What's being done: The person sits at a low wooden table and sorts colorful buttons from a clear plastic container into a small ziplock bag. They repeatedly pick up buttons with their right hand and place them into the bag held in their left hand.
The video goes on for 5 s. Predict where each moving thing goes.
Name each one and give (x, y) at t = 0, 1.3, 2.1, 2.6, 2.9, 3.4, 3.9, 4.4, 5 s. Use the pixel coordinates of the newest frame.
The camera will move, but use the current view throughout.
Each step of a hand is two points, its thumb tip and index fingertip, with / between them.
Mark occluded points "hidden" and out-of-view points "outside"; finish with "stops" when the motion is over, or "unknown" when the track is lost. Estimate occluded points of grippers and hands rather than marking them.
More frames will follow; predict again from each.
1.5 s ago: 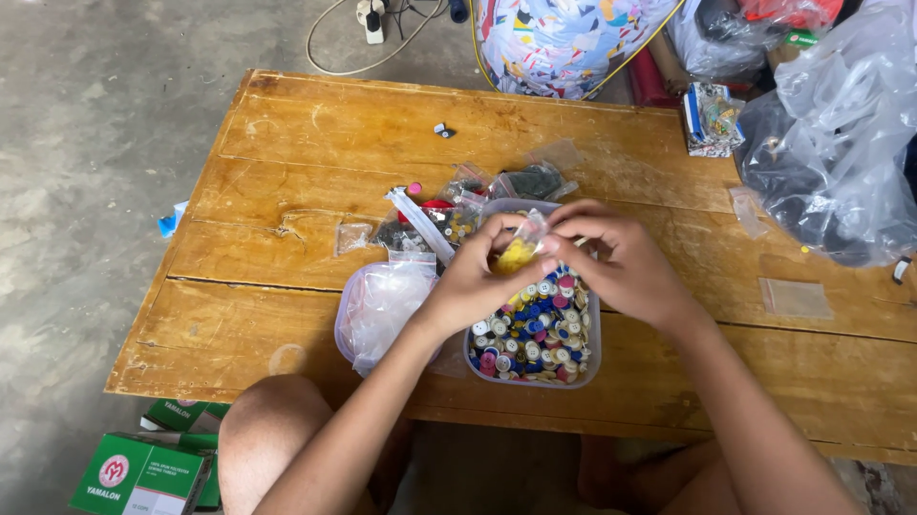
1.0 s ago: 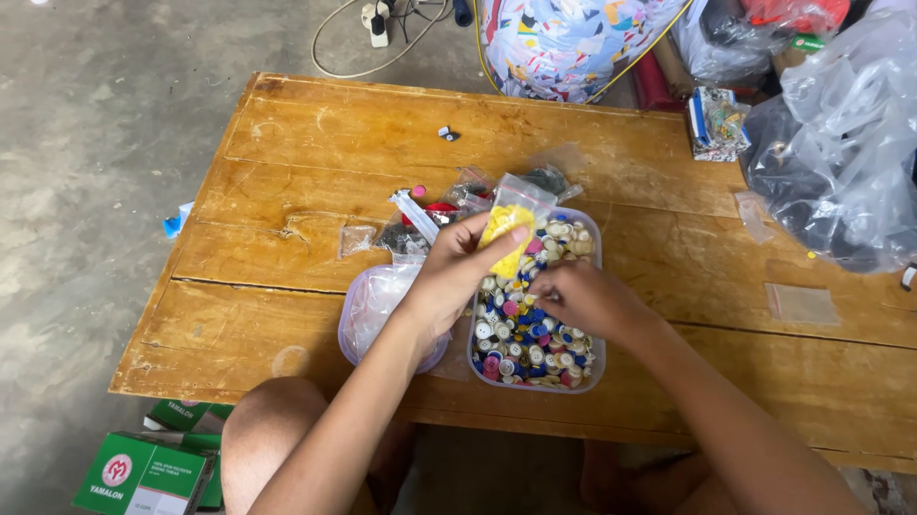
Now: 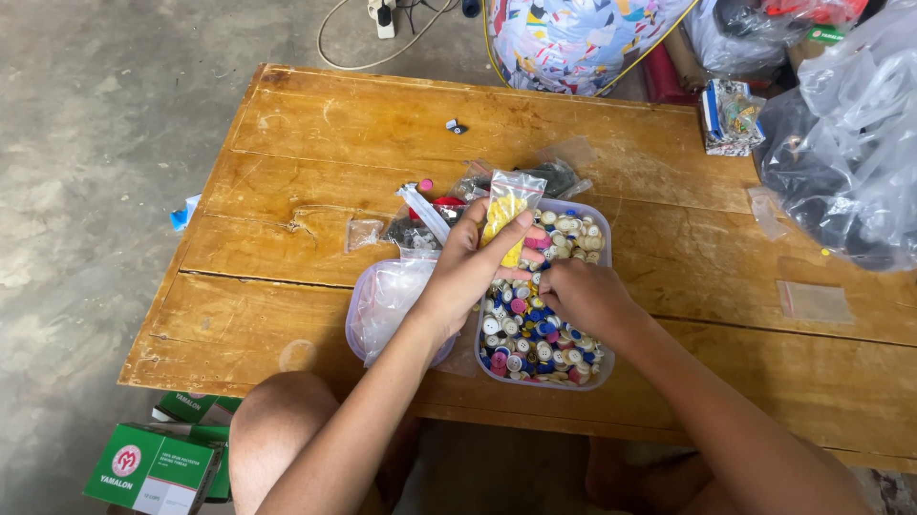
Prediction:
right hand: (546, 300)/(555, 302) (537, 286)/(536, 263) (535, 286)/(538, 278) (563, 260)/(567, 256) (535, 292)/(541, 281) (541, 286)/(541, 283) (542, 295)/(539, 289) (537, 291)/(546, 295) (566, 277)/(552, 266)

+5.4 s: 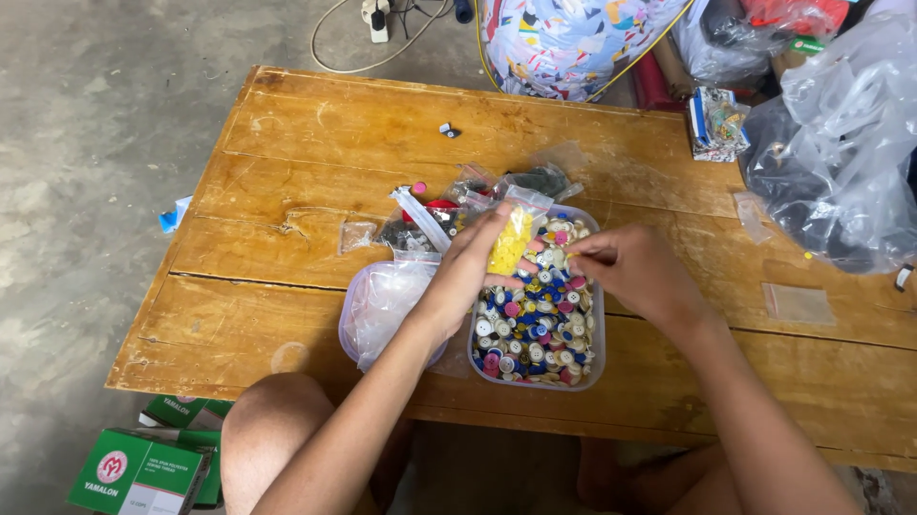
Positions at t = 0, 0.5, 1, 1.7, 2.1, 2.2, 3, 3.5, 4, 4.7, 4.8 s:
small ziplock bag of yellow buttons: (516, 233) (534, 245) (549, 227) (545, 220) (552, 243) (552, 245) (545, 238) (506, 246) (492, 236) stops
small yellow button: (570, 255) (565, 227) hidden hidden hidden hidden hidden hidden hidden hidden hidden
left hand: (508, 204)/(531, 224) (539, 230)/(548, 228) (518, 232)/(526, 220) (535, 238)/(532, 207) (569, 272)/(567, 247) (564, 271)/(566, 250) (561, 254)/(559, 228) (518, 231)/(530, 226) (463, 198)/(521, 219) (488, 201)/(510, 204) (485, 200)/(510, 206)
right hand: (571, 267)/(566, 253) (572, 238)/(572, 221) (581, 227)/(587, 217) (576, 225)/(578, 210) (574, 222)/(580, 199) (576, 219)/(588, 182) (567, 225)/(567, 211) (566, 254)/(556, 244) (542, 262)/(538, 254) (559, 278)/(562, 285) (556, 283)/(562, 288)

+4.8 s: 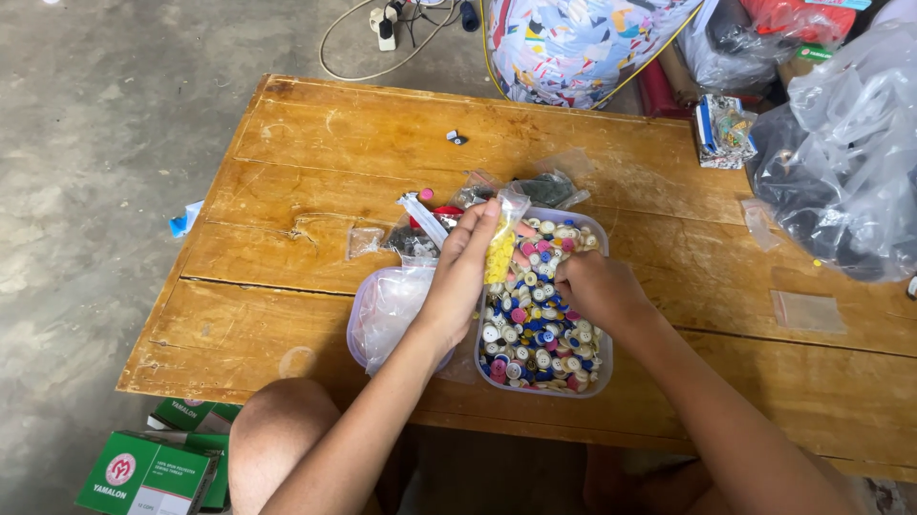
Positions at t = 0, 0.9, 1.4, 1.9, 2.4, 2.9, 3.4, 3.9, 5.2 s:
small ziplock bag of yellow buttons: (503, 239) (500, 235) (501, 238) (504, 238) (504, 239) (511, 244) (514, 244) (508, 241) (541, 257)
left hand: (492, 205)/(516, 211) (490, 213)/(495, 205) (497, 212)/(502, 206) (499, 213)/(505, 209) (495, 217)/(500, 212) (544, 249)/(534, 224) (553, 265)/(537, 222) (548, 259)/(535, 223) (568, 268)/(565, 254)
right hand: (562, 287)/(568, 292) (533, 313)/(531, 318) (541, 320)/(553, 322) (531, 323)/(537, 322) (531, 320)/(530, 321) (559, 261)/(554, 248) (556, 262)/(544, 244) (555, 255)/(548, 238) (574, 227)/(564, 210)

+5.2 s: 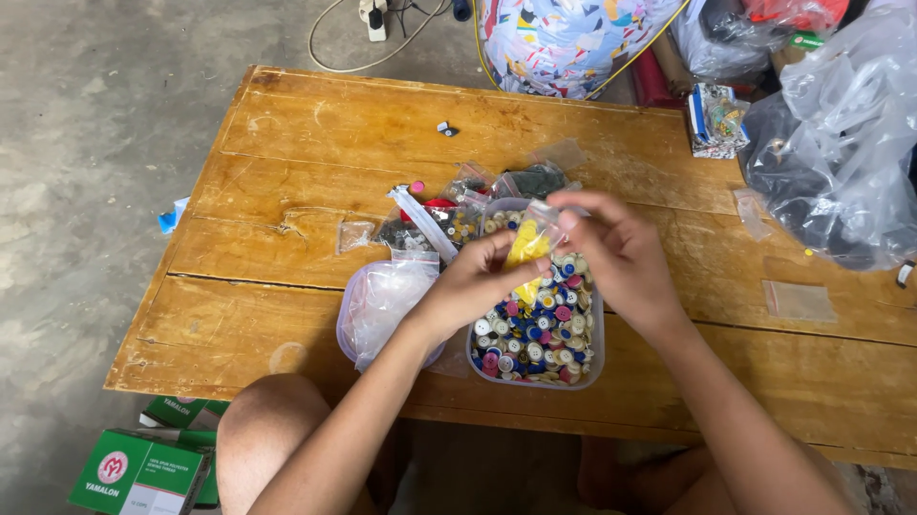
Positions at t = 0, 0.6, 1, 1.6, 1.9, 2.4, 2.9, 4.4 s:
small ziplock bag of yellow buttons: (532, 249) (484, 214) (491, 216) (490, 217) (487, 216) (485, 215) (489, 219) (543, 217)
left hand: (558, 260)/(556, 246) (493, 212)/(487, 199) (490, 205)/(490, 197) (460, 192)/(503, 199) (457, 191)/(501, 194) (461, 193)/(493, 196) (471, 197)/(493, 205) (540, 242)/(529, 215)
right hand: (565, 218)/(554, 201) (492, 296)/(502, 251) (519, 326)/(507, 298) (494, 308)/(487, 285) (501, 298)/(515, 300) (488, 289)/(487, 283) (485, 286)/(492, 286) (586, 214)/(580, 215)

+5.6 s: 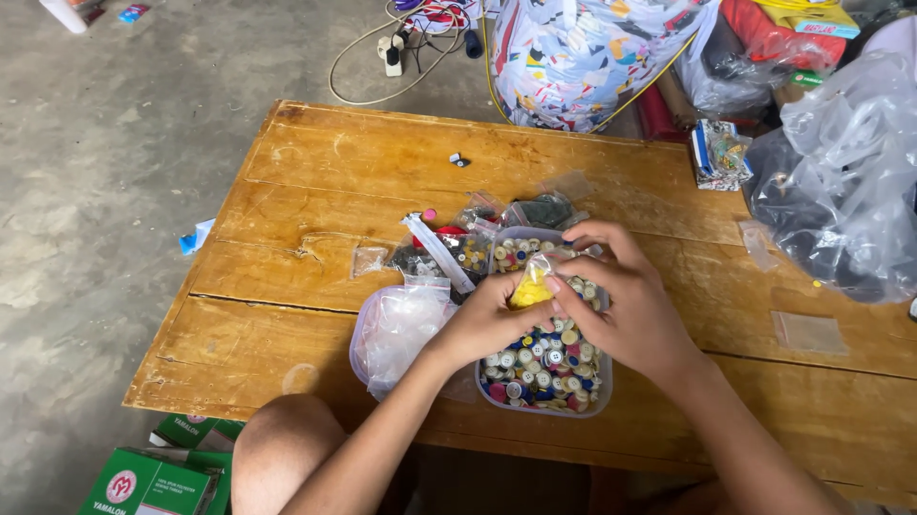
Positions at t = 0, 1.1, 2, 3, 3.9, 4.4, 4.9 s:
small ziplock bag of yellow buttons: (533, 283) (494, 250) (504, 254) (504, 252) (505, 255) (506, 257) (531, 262)
small yellow button: hidden hidden hidden (518, 354) (518, 348) (538, 297) (584, 236)
left hand: (564, 303)/(561, 301) (520, 240)/(533, 245) (492, 223)/(532, 231) (492, 222)/(532, 231) (495, 225)/(529, 232) (498, 227)/(530, 238) (545, 256)/(553, 250)
right hand: (556, 280)/(562, 280) (507, 348)/(507, 303) (503, 354)/(519, 344) (526, 345)/(519, 351) (516, 354)/(514, 349) (548, 297)/(535, 291) (584, 246)/(581, 228)

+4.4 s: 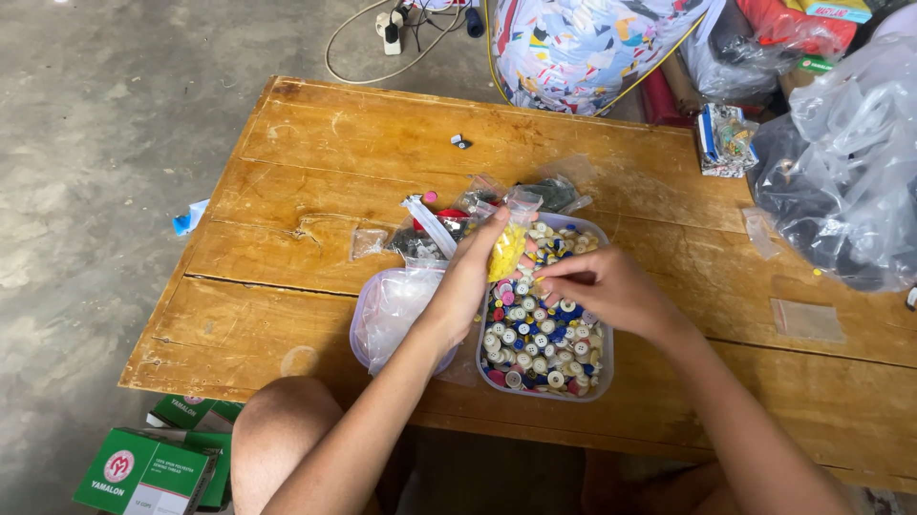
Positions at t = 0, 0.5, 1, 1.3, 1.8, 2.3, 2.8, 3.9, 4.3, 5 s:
small ziplock bag of yellow buttons: (510, 240) (536, 246) (543, 253) (540, 265) (518, 246) (524, 248) (525, 250) (523, 255) (544, 270) (538, 258)
small yellow button: (540, 282) (590, 220) hidden hidden hidden hidden hidden hidden hidden hidden
small yellow button: hidden hidden hidden hidden hidden (569, 281) (564, 277) (575, 243) (590, 225) hidden
left hand: (503, 210)/(534, 222) (551, 240)/(558, 234) (559, 241)/(571, 234) (540, 260)/(547, 239) (543, 246)/(540, 225) (532, 232)/(532, 216) (536, 238)/(536, 219) (510, 216)/(534, 229) (543, 237)/(559, 233) (542, 231)/(562, 237)
right hand: (551, 282)/(538, 276) (589, 230)/(587, 211) (584, 234)/(568, 224) (572, 240)/(568, 230) (576, 286)/(571, 276) (562, 264)/(560, 265) (566, 291)/(565, 273) (583, 247)/(578, 233) (593, 231)/(594, 211) (605, 220)/(590, 208)

